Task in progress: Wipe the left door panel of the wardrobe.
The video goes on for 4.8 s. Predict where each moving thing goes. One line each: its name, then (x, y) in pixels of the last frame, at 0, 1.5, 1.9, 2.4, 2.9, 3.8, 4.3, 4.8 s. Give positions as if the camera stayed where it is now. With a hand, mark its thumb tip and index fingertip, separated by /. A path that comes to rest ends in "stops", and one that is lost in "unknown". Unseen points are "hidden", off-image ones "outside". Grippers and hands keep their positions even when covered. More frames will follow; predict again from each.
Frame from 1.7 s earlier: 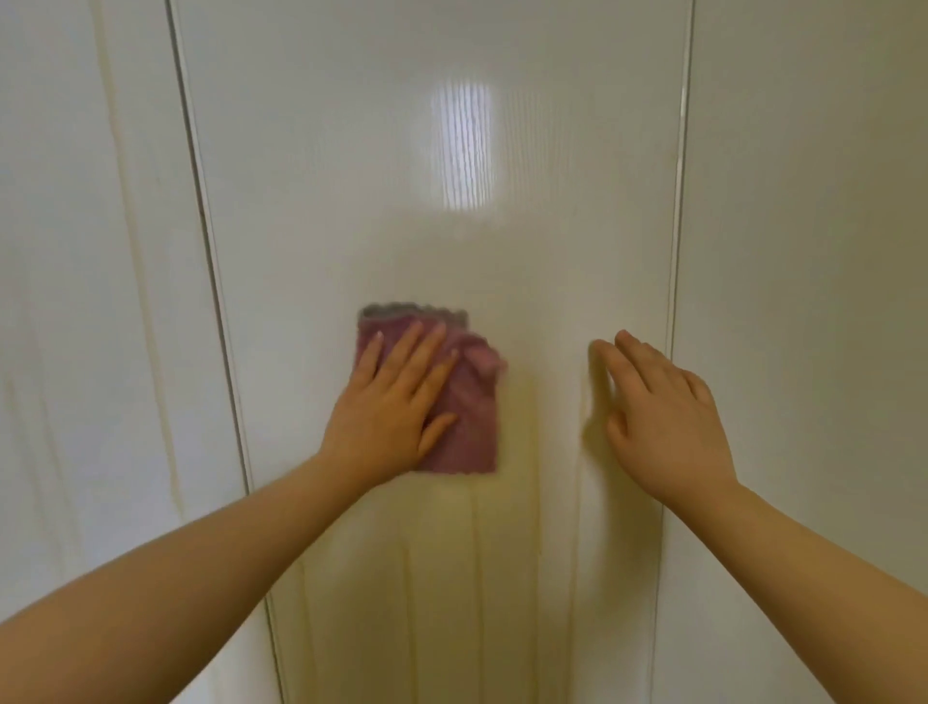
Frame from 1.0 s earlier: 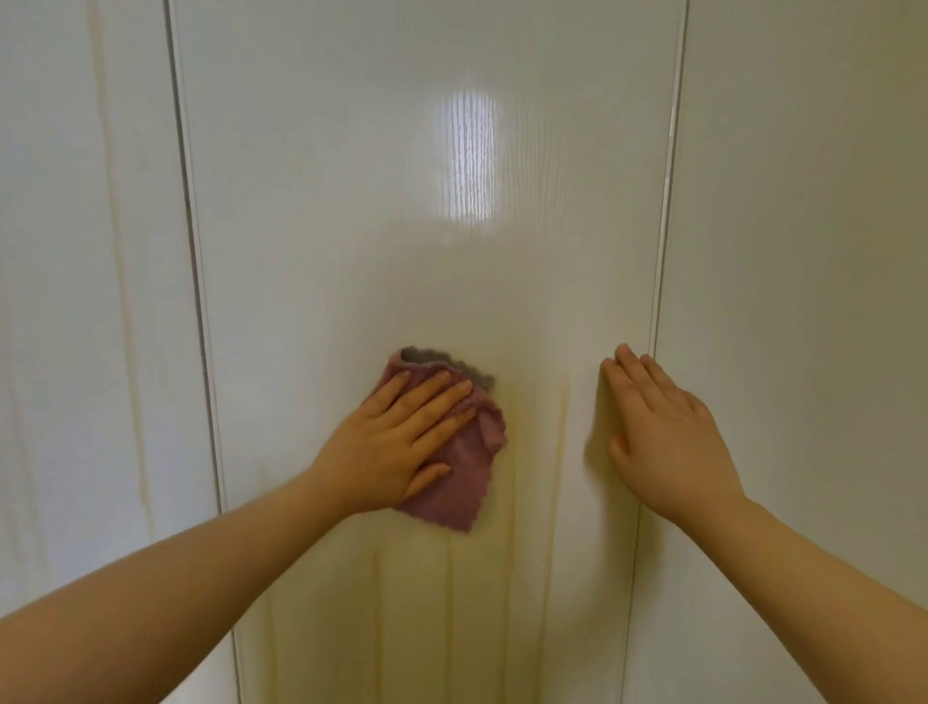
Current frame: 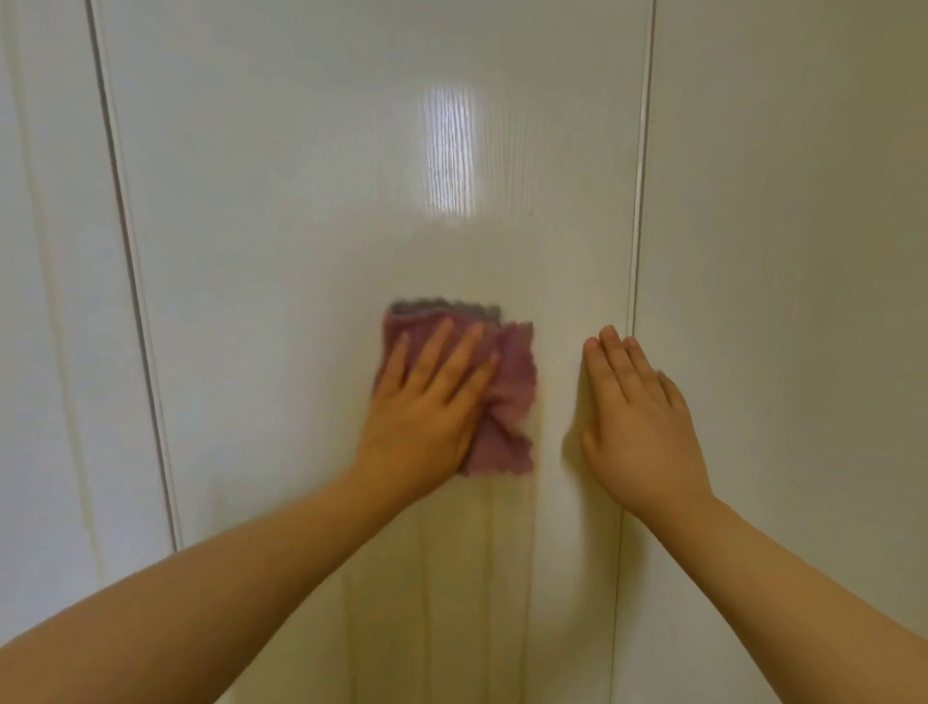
purple and gray cleaning cloth: (458, 386) (547, 309) (517, 366) (525, 506) (468, 532) (413, 556) (235, 598) (226, 627)
left hand: (477, 392)/(488, 350) (569, 318)/(555, 281) (521, 382)/(535, 337) (521, 531)/(546, 485) (459, 533)/(483, 492) (399, 552)/(434, 512) (243, 603)/(247, 536) (250, 632)/(246, 564)
right hand: (595, 405)/(597, 322) (647, 424)/(642, 345) (634, 419)/(608, 347) (618, 492)/(608, 416) (603, 523)/(585, 436) (571, 521)/(553, 438) (403, 485)/(397, 419) (401, 480)/(395, 409)

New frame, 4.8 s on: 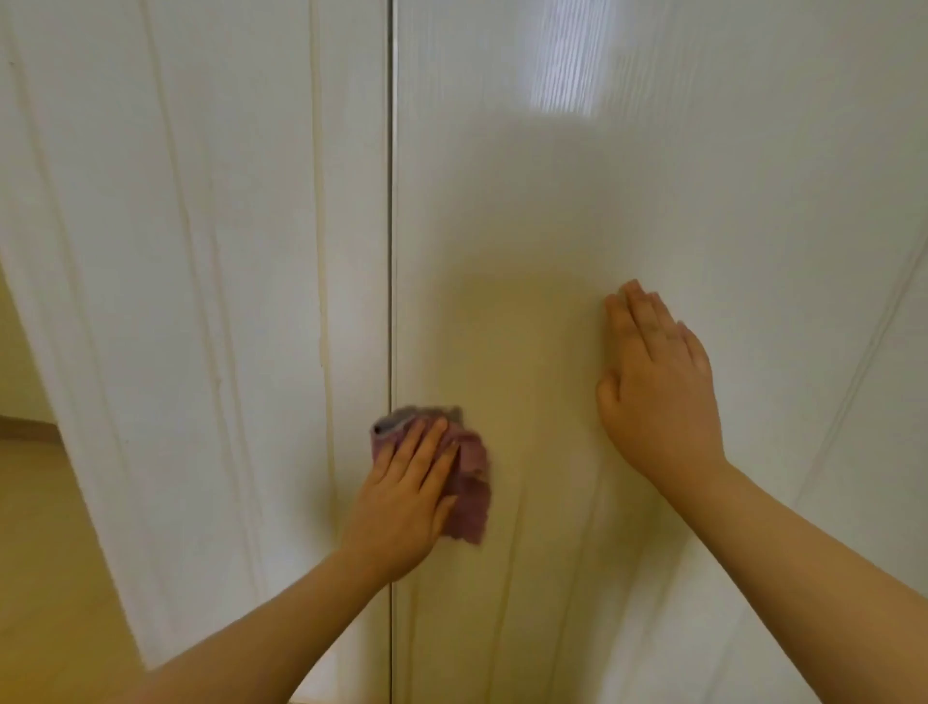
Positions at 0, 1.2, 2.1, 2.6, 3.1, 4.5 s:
purple and gray cleaning cloth: (434, 472) (439, 497) (476, 469) (512, 526) (531, 556) (641, 535)
left hand: (456, 479)/(445, 426) (468, 506)/(448, 451) (510, 510)/(487, 431) (523, 570)/(528, 488) (559, 615)/(553, 531) (640, 568)/(652, 500)
right hand: (625, 370)/(621, 301) (583, 516)/(596, 438) (588, 555)/(596, 479) (607, 580)/(622, 502) (636, 562)/(658, 483) (717, 578)/(755, 507)

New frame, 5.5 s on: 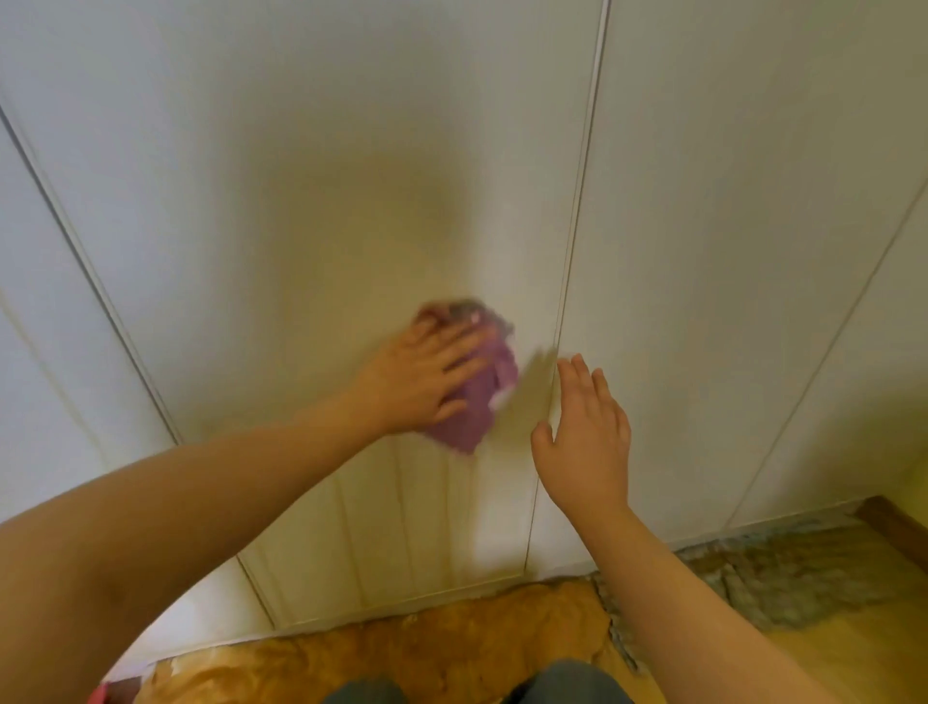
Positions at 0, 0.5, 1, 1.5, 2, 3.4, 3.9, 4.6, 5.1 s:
purple and gray cleaning cloth: (463, 375) (423, 364) (387, 436) (236, 466) (279, 460) (237, 508) (285, 551) (284, 513) (293, 597)
left hand: (460, 390)/(467, 343) (433, 380)/(438, 332) (398, 451)/(413, 404) (232, 482)/(256, 434) (274, 488)/(288, 423) (282, 501)/(232, 473) (316, 547)/(285, 507) (312, 524)/(279, 484) (321, 604)/(289, 567)
right hand: (547, 417)/(565, 350) (531, 433)/(548, 368) (484, 448)/(499, 381) (385, 462)/(394, 397) (345, 456)/(355, 388) (304, 517)/(319, 474) (337, 531)/(342, 484) (371, 564)/(369, 515) (362, 564)/(379, 510)

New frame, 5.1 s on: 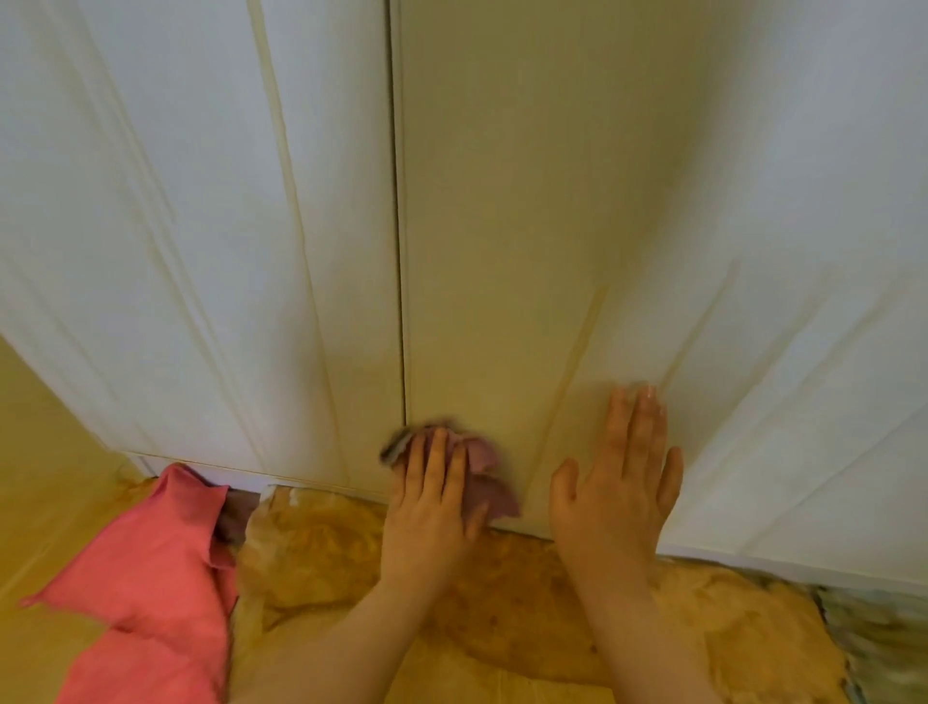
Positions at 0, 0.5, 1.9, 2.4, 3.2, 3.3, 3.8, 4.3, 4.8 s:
purple and gray cleaning cloth: (451, 469) (454, 449) (472, 498) (478, 483) (477, 517) (503, 521) (489, 358) (513, 297) (535, 359)
left hand: (485, 491)/(452, 432) (482, 473)/(473, 411) (373, 433)/(442, 439) (386, 433)/(449, 427) (395, 469)/(464, 483) (417, 475)/(484, 494) (564, 363)/(518, 305) (586, 330)/(540, 238) (579, 404)/(599, 318)
right hand: (579, 458)/(629, 388) (580, 469)/(632, 402) (571, 474)/(613, 411) (574, 472)/(621, 417) (605, 497)/(656, 438) (595, 498)/(645, 440) (630, 468)/(703, 404) (686, 469)/(766, 410) (685, 460)/(759, 398)

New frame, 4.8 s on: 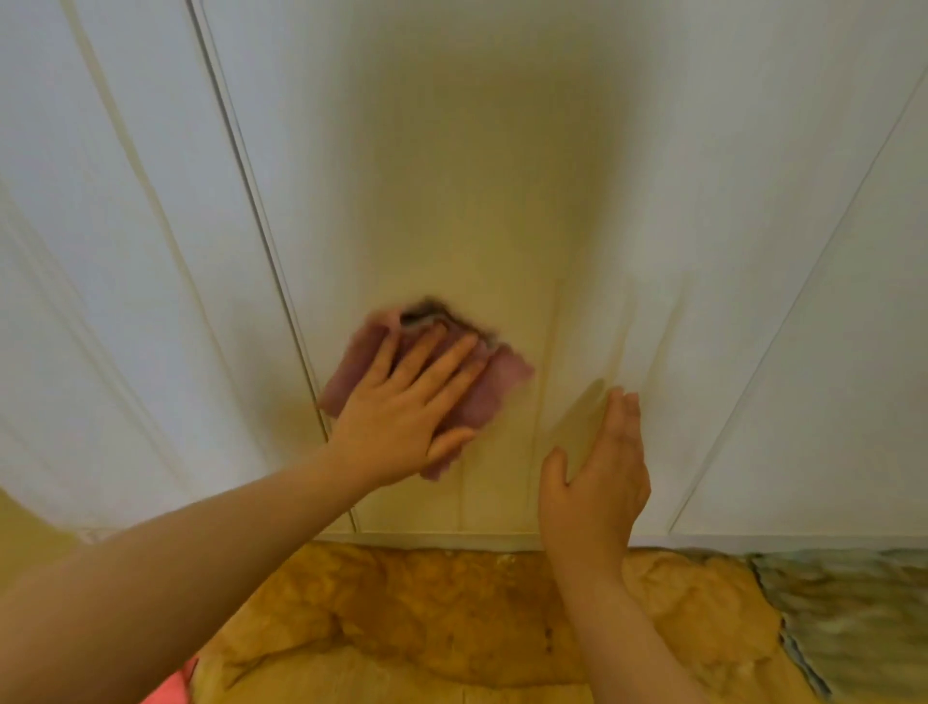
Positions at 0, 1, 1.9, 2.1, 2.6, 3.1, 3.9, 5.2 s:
purple and gray cleaning cloth: (428, 382) (426, 426) (410, 489) (430, 476) (362, 524) (415, 528) (500, 534) (548, 438)
left hand: (473, 416)/(477, 339) (445, 449)/(457, 385) (396, 506)/(446, 476) (425, 497)/(462, 471) (326, 570)/(364, 545) unknown
right hand: (564, 451)/(616, 389) (553, 460)/(600, 398) (561, 473)/(605, 412) (560, 472)/(604, 409) (570, 496)/(611, 437) (583, 491)/(625, 432) (607, 519)/(650, 462) (595, 495)/(640, 441)

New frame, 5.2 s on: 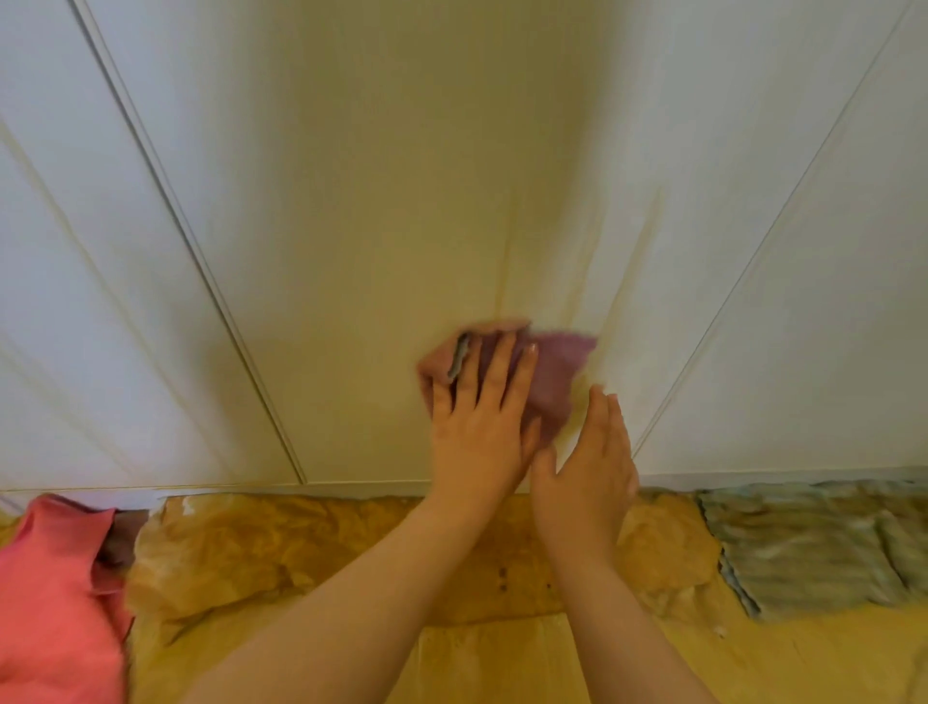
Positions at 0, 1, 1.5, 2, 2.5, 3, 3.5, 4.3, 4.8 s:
purple and gray cleaning cloth: (503, 380) (488, 295) (489, 150) (513, 46) (548, 237) (564, 346) (569, 360) (579, 394) (558, 429)
left hand: (531, 407)/(517, 338) (496, 323)/(520, 239) (504, 189)/(523, 70) (540, 119)/outside (544, 282)/(578, 239) (537, 356)/(577, 327) (555, 373)/(571, 359) (554, 410)/(569, 394) (529, 443)/(541, 426)
right hand: (551, 437)/(600, 381) (589, 389)/(653, 325) (604, 304)/(693, 209) (669, 314)/(806, 201) (703, 352)/(820, 253) (702, 361)/(803, 286) (726, 362)/(827, 289) (705, 415)/(779, 344) (684, 426)/(753, 364)

